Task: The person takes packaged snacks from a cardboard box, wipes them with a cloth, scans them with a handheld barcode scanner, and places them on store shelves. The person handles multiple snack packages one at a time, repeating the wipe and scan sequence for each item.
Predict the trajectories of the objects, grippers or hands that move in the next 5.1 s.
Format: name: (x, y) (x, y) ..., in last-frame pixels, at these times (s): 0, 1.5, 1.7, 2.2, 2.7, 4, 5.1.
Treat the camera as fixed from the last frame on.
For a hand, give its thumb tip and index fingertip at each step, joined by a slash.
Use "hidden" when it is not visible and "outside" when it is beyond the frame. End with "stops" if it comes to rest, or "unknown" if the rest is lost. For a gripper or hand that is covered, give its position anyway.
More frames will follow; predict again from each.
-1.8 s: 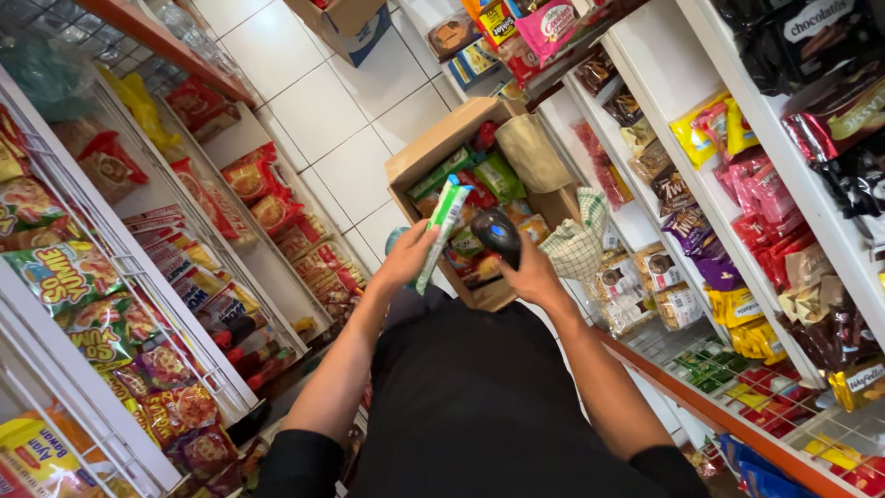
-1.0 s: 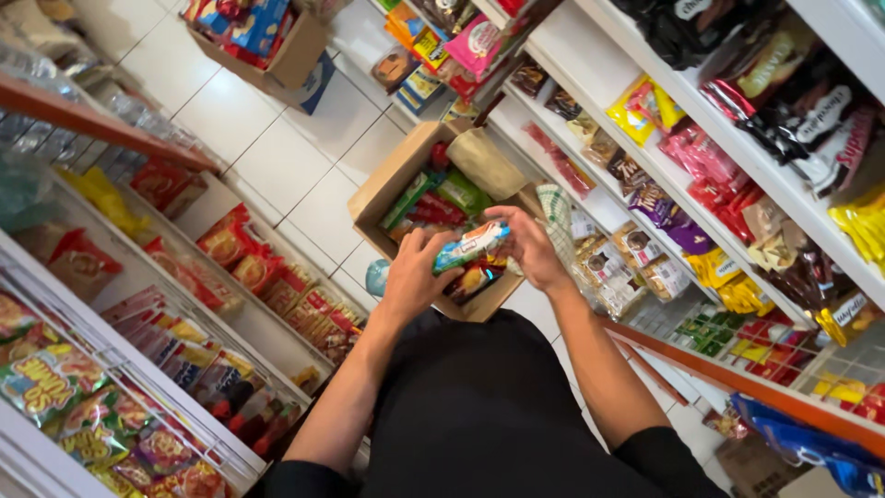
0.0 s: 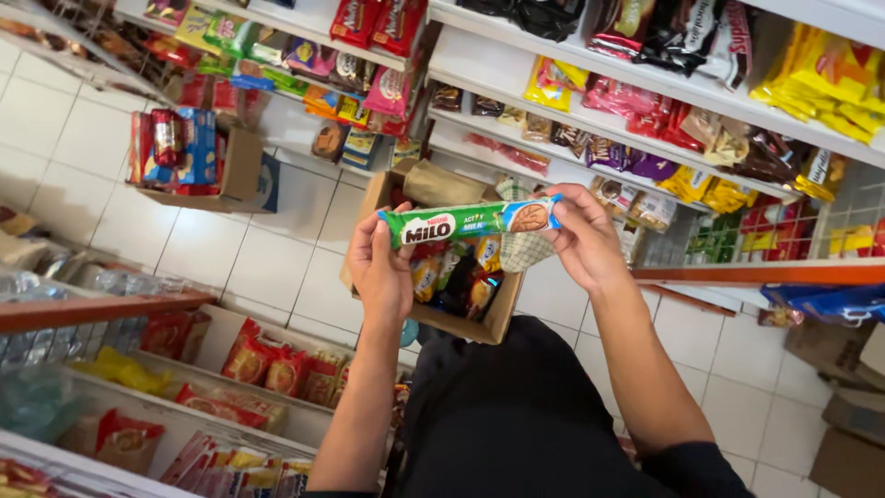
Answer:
green and blue Milo biscuit pack: (470, 221) outside outside outside outside outside hidden
left hand: (378, 226)/(385, 210) outside outside outside outside outside (484, 301)/(481, 290)
right hand: (560, 209)/(554, 195) outside outside outside outside outside (498, 287)/(494, 278)

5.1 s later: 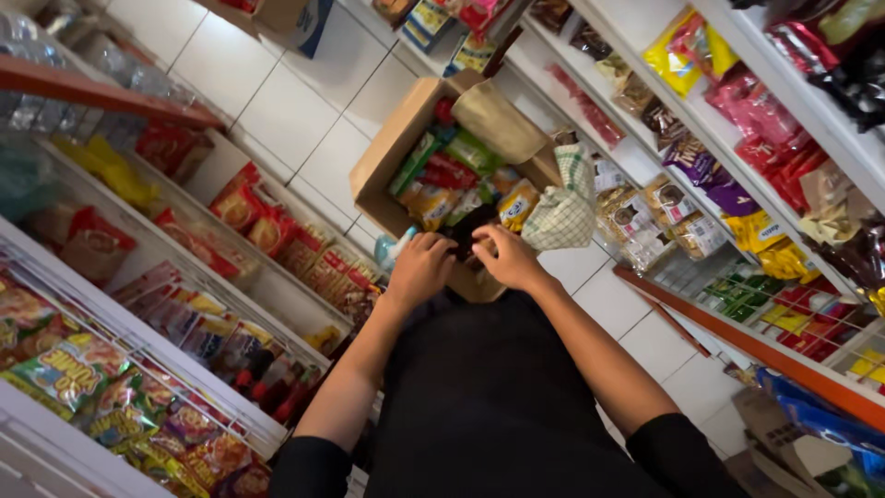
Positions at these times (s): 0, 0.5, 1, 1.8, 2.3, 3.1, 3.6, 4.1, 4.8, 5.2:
green Milo biscuit pack: (413, 163) (413, 163) (398, 141) (431, 191) (468, 218) (520, 259) (585, 257) (592, 270) (512, 279) (511, 286)
green and white checkered cloth: (563, 205) (563, 205) (563, 205) (563, 205) (563, 205) (557, 259) (562, 264) (561, 265) (546, 268) (556, 222)
left hand: (452, 258)/(453, 245) (393, 202)/(384, 166) (397, 196)/(388, 157) (395, 194)/(387, 169) (459, 233)/(458, 203) (511, 256)/(517, 237) (554, 277)/(566, 250) (559, 277)/(567, 249) (485, 259)/(498, 250) (486, 267)/(504, 265)
right hand: (476, 248)/(478, 236) (443, 213)/(446, 199) (407, 144)/(434, 112) (451, 207)/(468, 197) (508, 222)/(503, 212) (582, 294)/(588, 268) (584, 301)/(609, 258) (596, 299)/(606, 258) (596, 288)/(600, 255) (551, 267)/(571, 227)

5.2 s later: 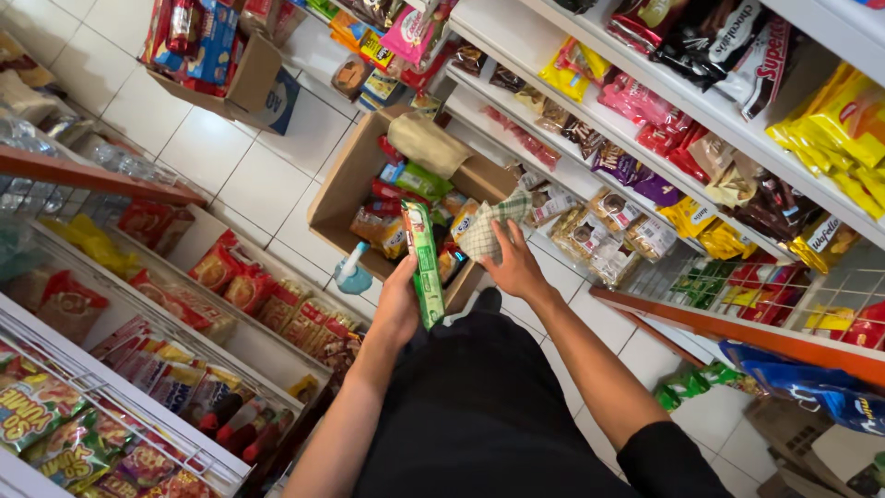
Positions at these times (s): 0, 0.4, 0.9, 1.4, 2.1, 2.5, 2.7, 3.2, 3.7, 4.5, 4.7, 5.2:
green Milo biscuit pack: (423, 263) (394, 286) (367, 301) (332, 250) (343, 211) (322, 200) (324, 166) (297, 133) (307, 157) (378, 66) outside outside
black barcode scanner: (429, 265) (429, 265) (425, 268) (425, 266) (454, 233) (452, 240) (445, 238) (411, 231) (414, 234) (400, 266) stops
green and white checkered cloth: (492, 225) (490, 232) (472, 224) stops
left hand: (411, 256)/(429, 255) (393, 279)/(402, 274) (368, 299)/(368, 286) (333, 251)/(341, 240) (337, 211)/(347, 200) (323, 189)/(332, 180) (323, 157)/(330, 144) (303, 140)/(322, 129) (307, 165)/(326, 144) (337, 78)/(358, 23) outside outside
right hand: (482, 260)/(495, 222) (468, 266)/(469, 245) (411, 259)/(414, 228) (405, 248)/(413, 235) (394, 256)/(392, 221) (397, 241)/(403, 220) (376, 223)/(386, 206) (332, 179)/(344, 167) (362, 215)/(389, 209) (445, 116)/(489, 99) (480, 73)/(536, 44) outside

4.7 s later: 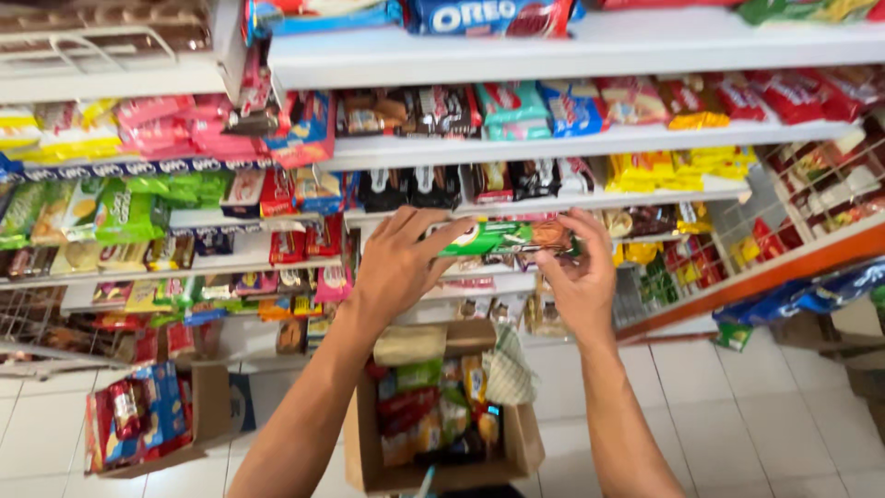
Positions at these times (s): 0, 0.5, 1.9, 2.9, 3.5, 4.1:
green Milo biscuit pack: (506, 238) (661, 52) (510, 5) hidden hidden hidden
blue Oreo pack: (491, 17) (498, 15) (500, 146) (232, 300) (18, 193) outside
left hand: (450, 261)/(472, 220) (509, 38)/outside (488, 172)/(474, 124) (148, 322)/(185, 288) outside outside
right hand: (539, 252)/(563, 219) (685, 107)/(735, 75) (548, 122)/(565, 84) (313, 273)/(308, 267) (75, 206)/(89, 164) outside

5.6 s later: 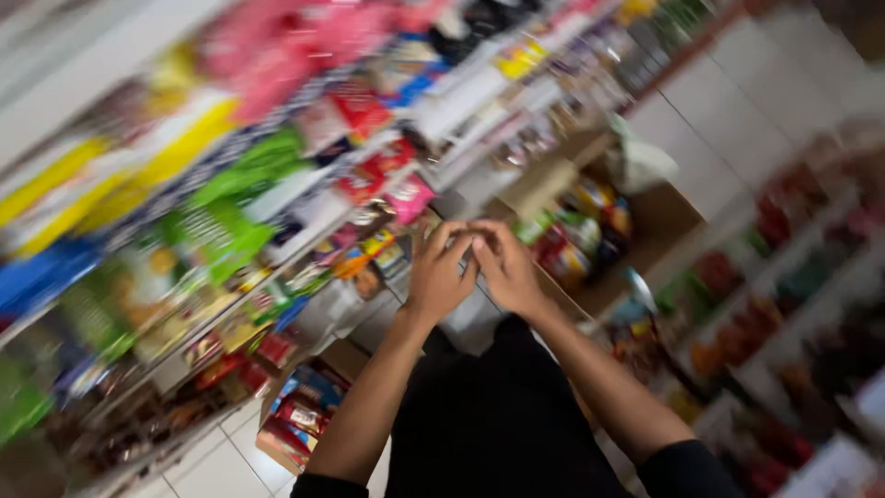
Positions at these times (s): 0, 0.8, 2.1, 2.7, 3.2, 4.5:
tan cloth: (536, 191) (536, 191) (536, 191) (536, 191) (536, 191) (600, 216)
lime green cracker pack: (536, 228) (536, 228) (578, 262) (600, 263) (641, 249) (554, 262)
left hand: (478, 254)/(476, 234) (561, 324)/(566, 317) (553, 314)/(565, 305) (582, 331)/(580, 294) (625, 279)/(606, 248) (518, 261)/(533, 253)
right hand: (476, 242)/(474, 228) (598, 300)/(602, 289) (559, 277)/(575, 259) (590, 279)/(600, 279) (675, 257)/(671, 259) (575, 238)/(587, 227)

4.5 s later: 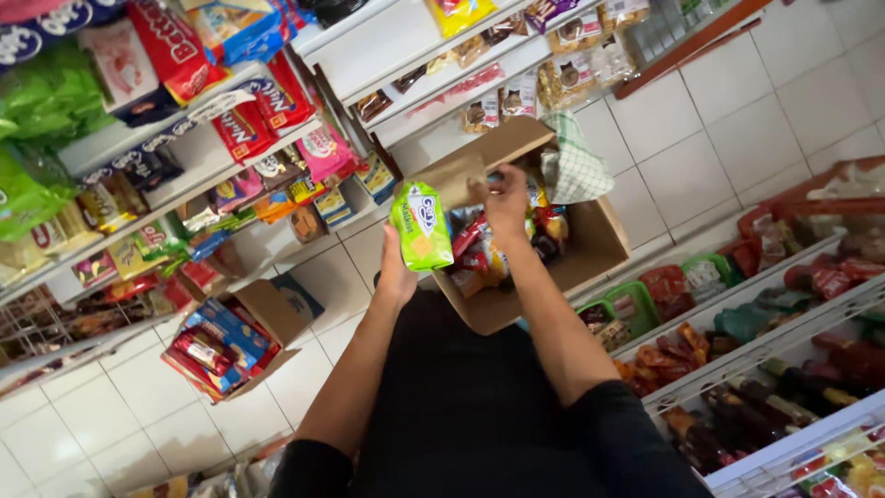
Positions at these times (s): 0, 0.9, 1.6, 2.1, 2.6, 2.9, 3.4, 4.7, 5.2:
tan cloth: (454, 180) (399, 163) (390, 213) (453, 283) (501, 275) (565, 264) (591, 237) (636, 203) (635, 141)
lime green cracker pack: (422, 227) (400, 208) (384, 245) (441, 225) (502, 214) (547, 203) (578, 174) (583, 154) (563, 149)
left hand: (387, 223)/(414, 208) (385, 197)/(385, 174) (375, 229)/(368, 198) (412, 201)/(425, 192) (485, 189)/(492, 180) (534, 177)/(537, 168) (570, 151)/(568, 141) (555, 131)/(580, 127) (534, 129)/(561, 126)
right hand: (471, 185)/(486, 170) (404, 225)/(398, 189) (388, 258)/(393, 221) (468, 268)/(470, 255) (528, 262)/(531, 255) (589, 252)/(588, 249) (612, 223)/(607, 220) (655, 189)/(641, 182) (592, 205)/(602, 164)

